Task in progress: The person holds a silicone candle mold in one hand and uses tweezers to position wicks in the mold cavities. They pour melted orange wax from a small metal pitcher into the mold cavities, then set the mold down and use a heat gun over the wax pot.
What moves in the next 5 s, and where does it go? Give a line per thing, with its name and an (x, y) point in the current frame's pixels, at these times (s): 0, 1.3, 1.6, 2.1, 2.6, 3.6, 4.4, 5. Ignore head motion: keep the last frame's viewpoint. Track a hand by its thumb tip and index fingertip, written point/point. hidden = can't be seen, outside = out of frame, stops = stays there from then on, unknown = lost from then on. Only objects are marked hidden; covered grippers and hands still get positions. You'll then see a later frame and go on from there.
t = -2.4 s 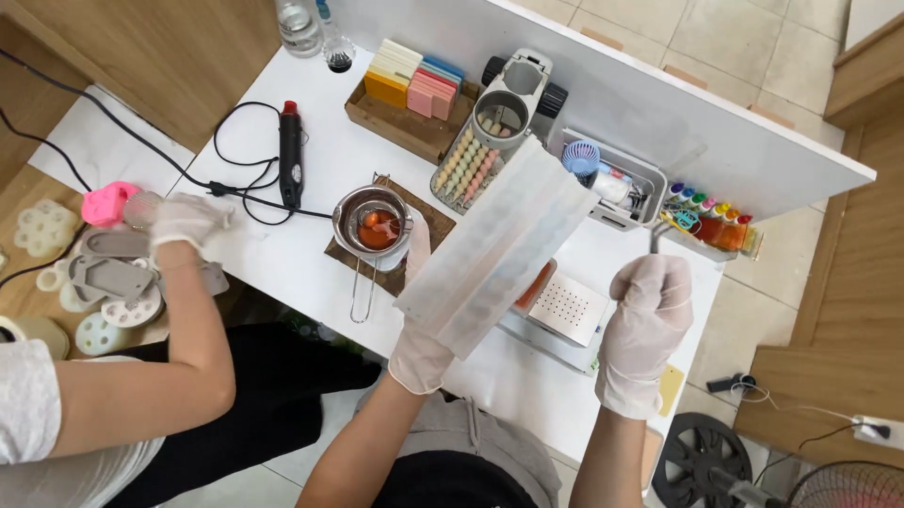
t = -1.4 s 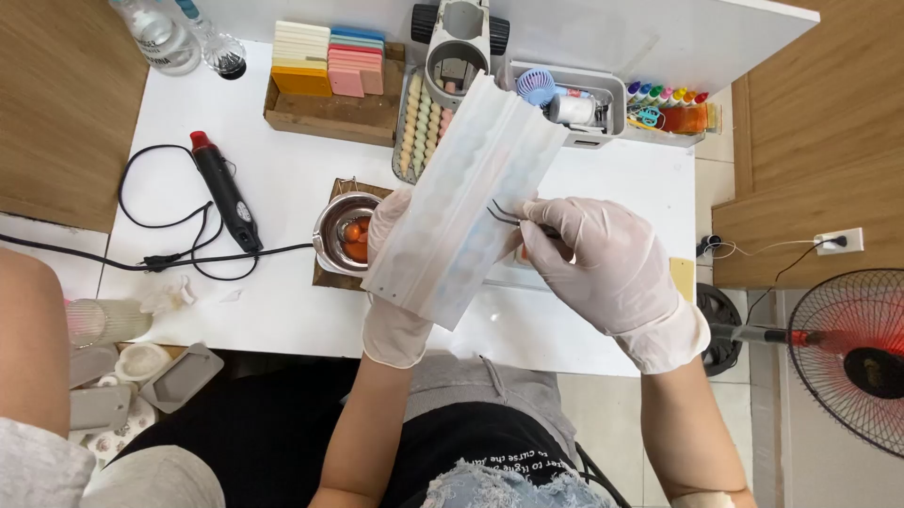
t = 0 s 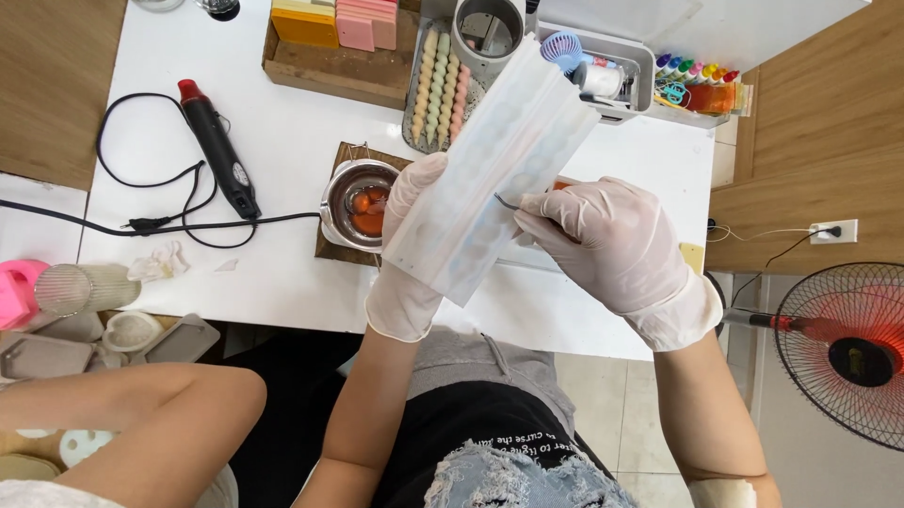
long translucent white silicone candle mold: (490, 171) (472, 169) (461, 171) (457, 168) (451, 169) (454, 159) (433, 162) (438, 161)
curved metal tweezers: (520, 209) (484, 229) (472, 233) (459, 243) (449, 250) (437, 267) stops
left hand: (441, 158)/(500, 145) (422, 176)/(460, 166) (412, 179)/(450, 165) (402, 177)/(428, 166) (395, 180)/(424, 166) (398, 182)/(408, 164) (368, 159)/(405, 139) (371, 155)/(407, 138)
right hand: (520, 220)/(532, 213) (485, 237)/(484, 225) (479, 248)/(476, 229) (459, 260)/(457, 236) (460, 262)/(453, 243) (451, 277)/(461, 270) (452, 275)/(452, 260) (461, 270)/(456, 250)

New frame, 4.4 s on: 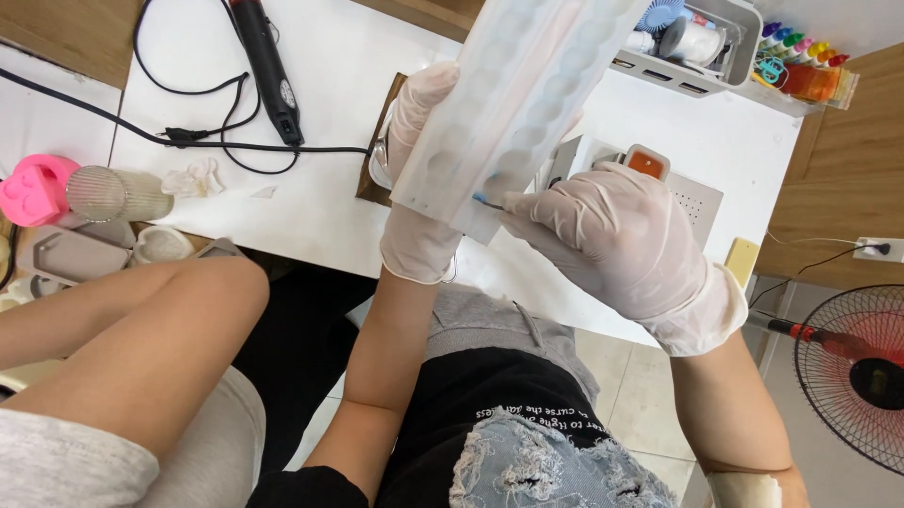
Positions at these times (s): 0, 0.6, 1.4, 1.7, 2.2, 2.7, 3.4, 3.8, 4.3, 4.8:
long translucent white silicone candle mold: (514, 93) (521, 92) (528, 91) (525, 88) (517, 88) (495, 85) (425, 67) (312, 101) (308, 104) (302, 92)
curved metal tweezers: (500, 209) (503, 205) (495, 222) (502, 206) (524, 183) (514, 173) (511, 163) (439, 165) (426, 154) (426, 153)
left hand: (443, 77)/(488, 61) (447, 72)/(491, 59) (464, 62)/(559, 54) (457, 57)/(519, 49) (454, 56)/(549, 36) (424, 59)/(477, 48) (351, 68)/(416, 43) (254, 122)/(304, 71) (249, 124)/(296, 76) (229, 119)/(288, 67)
right hand: (516, 223)/(520, 207) (524, 219)/(524, 197) (514, 239)/(514, 224) (521, 221)/(524, 202) (532, 202)/(544, 190) (519, 192)/(533, 174) (517, 177)/(525, 161) (447, 179)/(446, 164) (437, 163)/(448, 161) (440, 170)/(450, 165)

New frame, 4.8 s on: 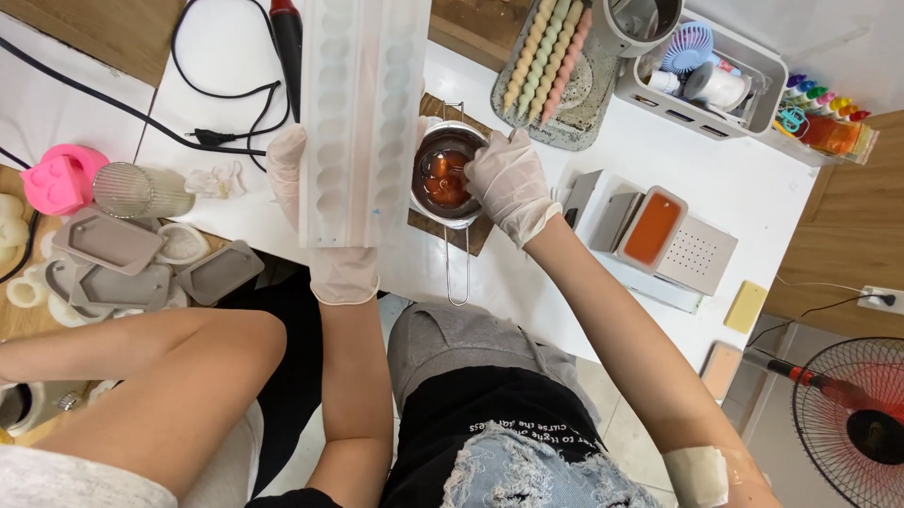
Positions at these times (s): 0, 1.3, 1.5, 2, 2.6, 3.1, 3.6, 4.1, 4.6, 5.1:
long translucent white silicone candle mold: (363, 113) (370, 96) (377, 88) (459, 70) (490, 51) (492, 50) (495, 49) (489, 38) stops
curved metal tweezers: (460, 174) (500, 204) (502, 207) (491, 182) (495, 167) (496, 155) (498, 159) (484, 169) (485, 167) (494, 151)
left hand: (296, 134)/(351, 88) (323, 126)/(373, 58) (332, 120)/(370, 37) (412, 95)/(482, 32) (442, 76)/(512, 14) (447, 78)/(520, 9) (444, 75)/(505, 34) (450, 79)/(505, 13) (456, 77)/outside (458, 81)/(509, 2)
right hand: (472, 191)/(482, 187) (497, 213)/(505, 206) (502, 212)/(510, 206) (518, 196)/(513, 170) (511, 175)/(509, 161) (513, 162)/(513, 146) (515, 168)/(520, 159) (503, 175)/(503, 159) (499, 174)/(503, 161) (508, 164)/(508, 142)

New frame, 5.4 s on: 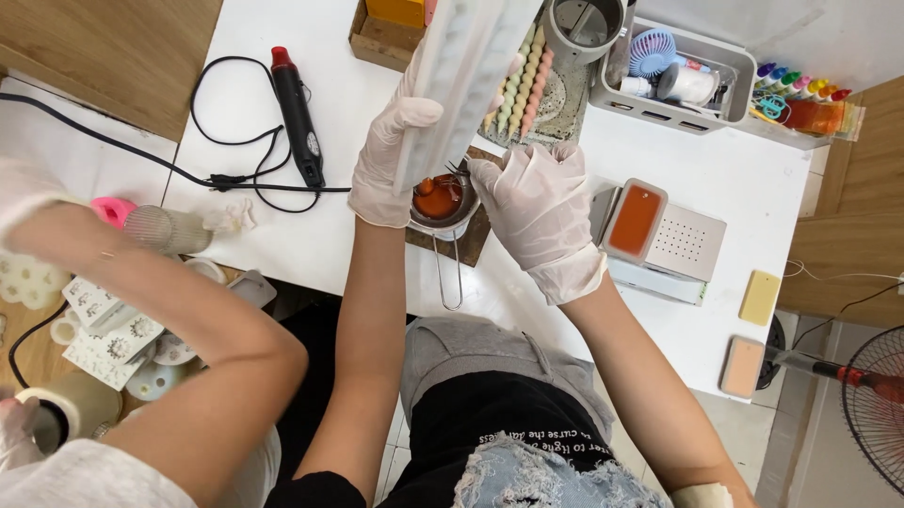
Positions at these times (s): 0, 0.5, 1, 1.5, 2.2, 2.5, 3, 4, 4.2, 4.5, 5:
long translucent white silicone candle mold: (460, 63) (457, 70) (458, 69) (447, 64) (469, 85) (487, 99) (497, 105) (469, 107) (463, 114) (396, 115) (339, 184)
curved metal tweezers: (465, 171) (465, 167) (466, 179) (459, 184) (501, 166) (513, 159) (511, 166) (489, 165) (483, 174) (497, 176) (490, 205)
left hand: (431, 114)/(453, 25) (423, 112)/(448, 24) (422, 111)/(448, 21) (416, 94)/(465, 11) (429, 102)/(496, 57) (440, 118)/(514, 64) (447, 128)/(518, 61) (429, 135)/(466, 71) (424, 140)/(449, 65) (371, 143)/(385, 70) (312, 200)/(353, 148)
right hand: (477, 178)/(476, 168) (480, 174)/(477, 160) (483, 181)/(483, 171) (478, 191)/(481, 181) (516, 180)/(512, 159) (531, 177)/(522, 151) (558, 185)/(527, 159) (517, 173)/(502, 155) (506, 178)/(495, 161) (514, 186)/(510, 174) (491, 214)/(493, 207)

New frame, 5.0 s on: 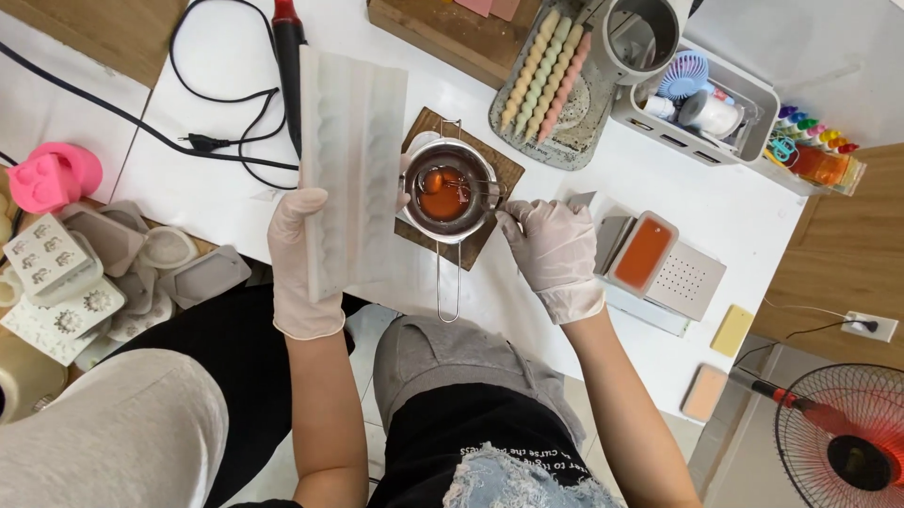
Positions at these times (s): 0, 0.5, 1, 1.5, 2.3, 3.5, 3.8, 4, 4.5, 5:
long translucent white silicone candle mold: (352, 175) (340, 181) (335, 187) (334, 191) (373, 152) (397, 102) (395, 106) (392, 124) (376, 185) (456, 219)
curved metal tweezers: (500, 207) (500, 219) (510, 227) (464, 179) (479, 182) (518, 197) (522, 194) (522, 194) (528, 194) (570, 181)
left hand: (323, 194)/(368, 133) (305, 202)/(351, 136) (303, 208)/(348, 141) (301, 212)/(348, 143) (337, 159)/(393, 105) (411, 120)/(420, 49) (420, 127)/(412, 48) (424, 135)/(409, 66) (361, 217)/(383, 139) (335, 221)/(429, 143)
right hand: (501, 217)/(502, 209) (502, 230)/(499, 208) (510, 233)/(509, 212) (468, 201)/(478, 200) (488, 194)/(494, 187) (528, 204)/(526, 189) (533, 208)/(532, 196) (537, 203)/(531, 201) (553, 204)/(539, 203) (588, 187)/(573, 185)

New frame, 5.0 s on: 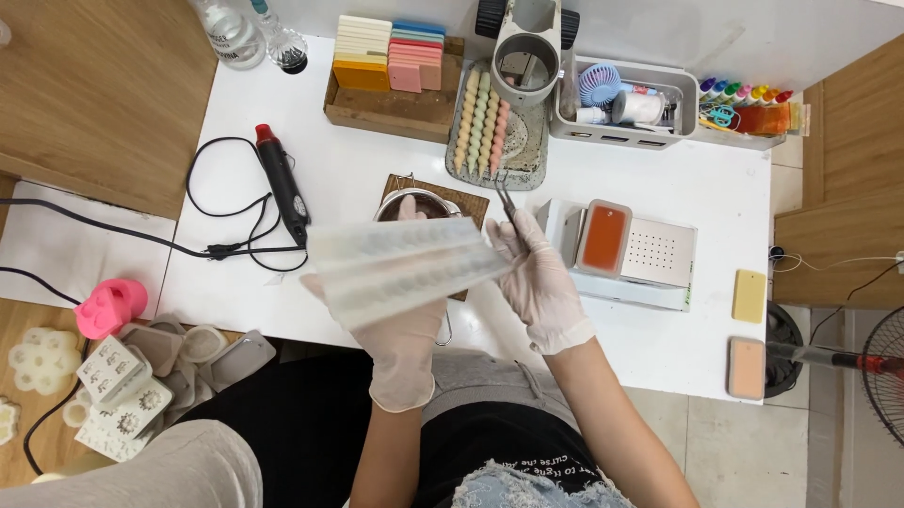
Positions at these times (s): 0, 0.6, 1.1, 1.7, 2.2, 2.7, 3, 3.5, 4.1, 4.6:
long translucent white silicone candle mold: (410, 265) (505, 287) (552, 264) (545, 262) (537, 259) (524, 262) (521, 261) (522, 256) (515, 257) (513, 255)
curved metal tweezers: (510, 212) (556, 155) (606, 190) (602, 185) (576, 185) (543, 209) (536, 212) (539, 195) (530, 197) (510, 224)
left hand: (305, 287)/(376, 213) (478, 284)/(505, 230) (530, 273)/(543, 183) (522, 276)/(547, 190) (515, 275)/(536, 189) (501, 271)/(523, 189) (497, 272)/(522, 194) (494, 269)/(519, 183) (487, 265)/(512, 193) (488, 261)/(507, 195)
right hand: (525, 212)/(514, 214) (588, 160)/(573, 156) (616, 217)/(628, 185) (617, 207)/(621, 176) (600, 212)/(596, 177) (571, 234)/(566, 200) (562, 233)/(559, 204) (570, 218)/(562, 188) (558, 225)/(549, 197) (545, 246)/(528, 213)

